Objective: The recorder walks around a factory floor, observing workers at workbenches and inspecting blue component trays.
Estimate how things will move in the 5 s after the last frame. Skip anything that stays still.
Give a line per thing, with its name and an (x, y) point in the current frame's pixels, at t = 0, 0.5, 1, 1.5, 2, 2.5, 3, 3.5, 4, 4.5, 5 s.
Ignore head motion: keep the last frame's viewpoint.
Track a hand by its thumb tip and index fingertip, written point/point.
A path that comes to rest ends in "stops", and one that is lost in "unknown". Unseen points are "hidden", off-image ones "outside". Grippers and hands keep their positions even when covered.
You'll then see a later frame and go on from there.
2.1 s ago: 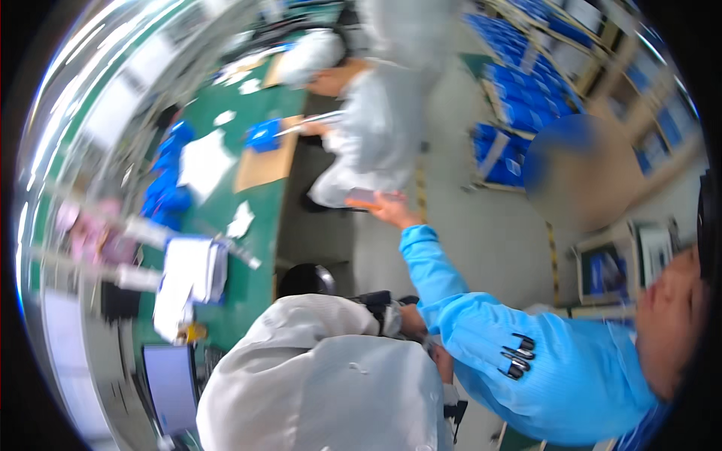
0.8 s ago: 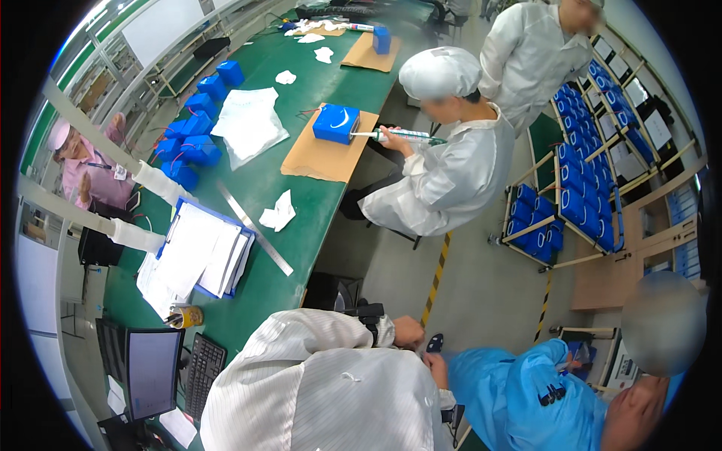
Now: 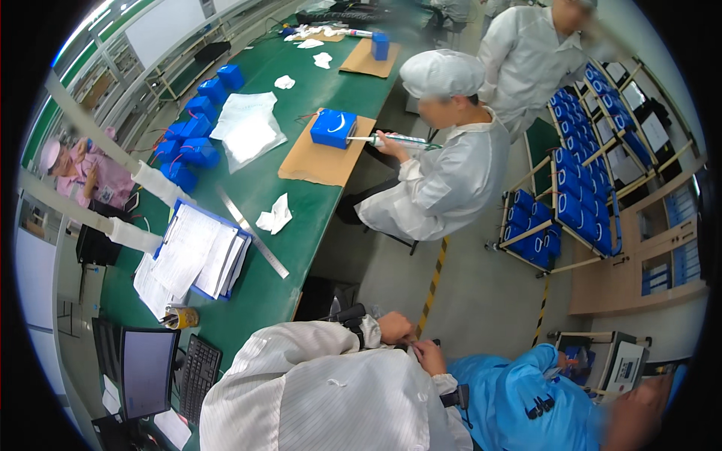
right hand: (414, 348)/(413, 344) (416, 359)/(415, 355) (408, 359)/(406, 357) (411, 360)/(409, 359) (410, 359)/(408, 358) (410, 356)/(408, 355) (412, 359)/(410, 358) (412, 359)/(411, 356) (413, 358)/(411, 355) stops

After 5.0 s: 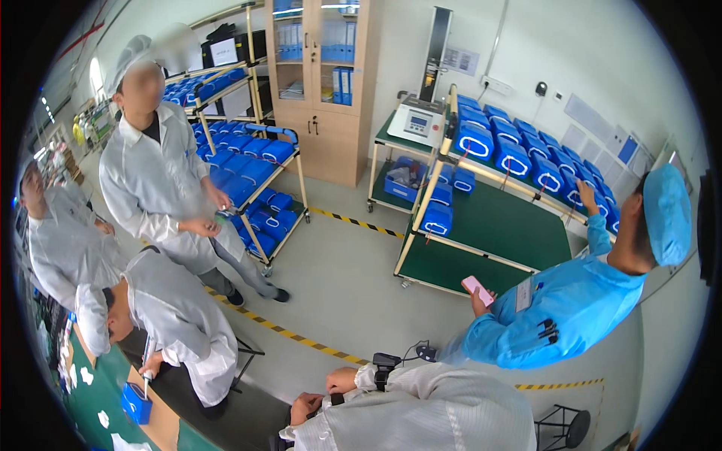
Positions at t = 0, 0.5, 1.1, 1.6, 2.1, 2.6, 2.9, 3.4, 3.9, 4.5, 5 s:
small clear plastic bag: hidden hidden (320, 409) (296, 407) (303, 404) hidden hidden hidden hidden hidden hidden
left hand: (323, 400)/(321, 396) (320, 402)/(319, 399) (312, 411)/(311, 408) (292, 420)/(292, 418) (297, 421)/(298, 419) (304, 407)/(303, 406) (315, 399)/(311, 399) (339, 381)/(334, 384) (329, 391)/(327, 394) stops
right hand: (331, 394)/(333, 392) (330, 396)/(331, 394) (320, 401)/(319, 400) (312, 398)/(313, 398) (323, 390)/(326, 389) (313, 399)/(312, 398) (324, 396)/(322, 393) (345, 375)/(338, 373) (340, 382)/(338, 384) (337, 384)/(339, 389) unknown

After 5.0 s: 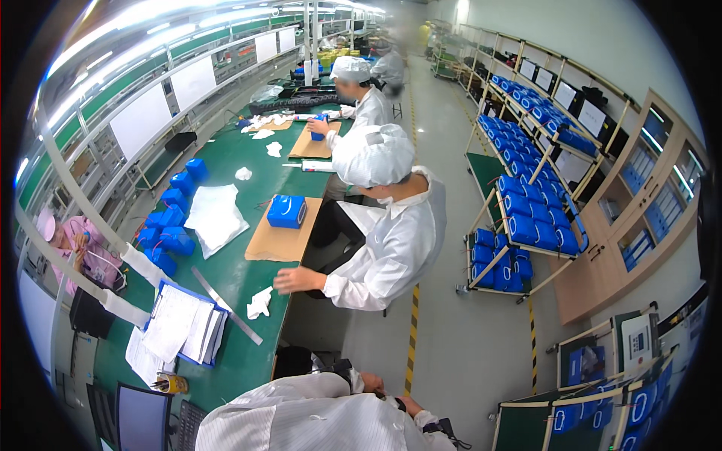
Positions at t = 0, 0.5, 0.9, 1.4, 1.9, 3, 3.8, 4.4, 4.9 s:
left hand: (385, 396)/(377, 393) (386, 395)/(377, 393) (387, 396)/(377, 393) (383, 395)/(380, 392) (378, 393)/(373, 390) (372, 385)/(369, 383) stops

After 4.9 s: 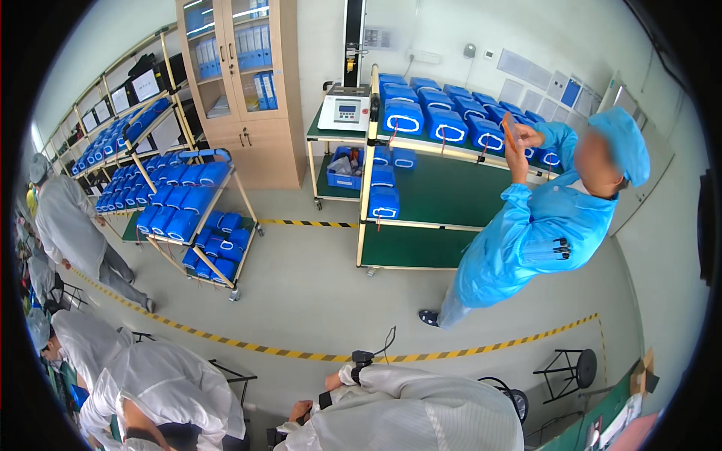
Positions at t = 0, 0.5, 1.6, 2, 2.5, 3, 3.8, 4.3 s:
left hand: (317, 406)/(315, 405) (320, 400)/(317, 399) (360, 393)/(351, 397) (370, 393)/(360, 396) (390, 375)/(383, 380) (406, 368)/(397, 372) (398, 375)/(392, 377) (400, 376)/(391, 381)
right hand: (332, 394)/(330, 392) (334, 389)/(331, 387) (373, 399)/(375, 398) (381, 400)/(381, 399) (401, 376)/(399, 375) (418, 366)/(416, 364) (414, 370)/(410, 369) (408, 376)/(407, 373)

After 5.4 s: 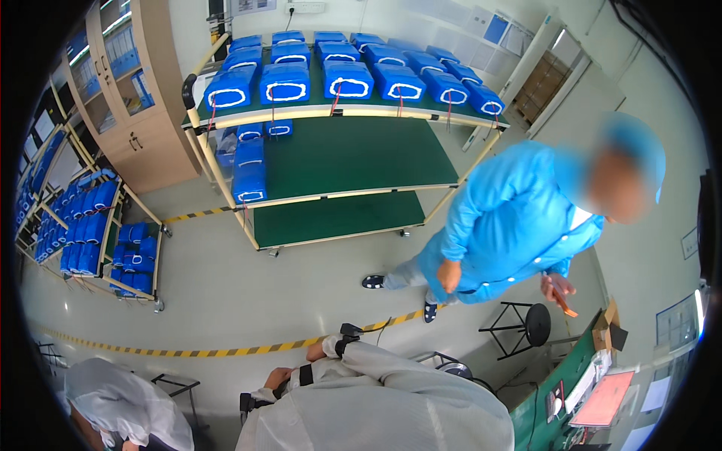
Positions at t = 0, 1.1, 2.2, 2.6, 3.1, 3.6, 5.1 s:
small clear plastic bag: hidden hidden hidden hidden (245, 362) (232, 393) hidden
left hand: (295, 370)/(294, 372) (299, 368)/(296, 371) (295, 363)/(295, 365) (283, 373)/(283, 376) (253, 368)/(263, 377) (239, 400)/(253, 405) unknown
right hand: (315, 364)/(313, 361) (316, 362)/(315, 361) (275, 355)/(281, 355) (264, 363)/(271, 363) (248, 346)/(255, 348) (228, 376)/(232, 378) unknown

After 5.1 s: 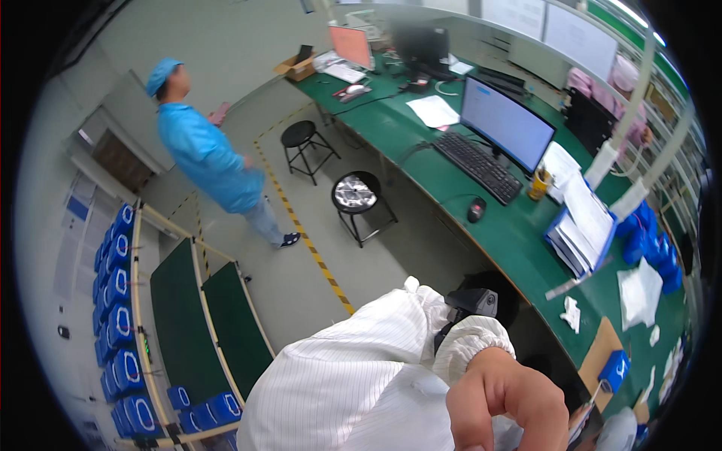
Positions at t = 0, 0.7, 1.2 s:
left hand: outside (465, 438)/outside (483, 420)/(502, 434)
right hand: outside (515, 431)/(528, 443) (511, 436)/(527, 448)

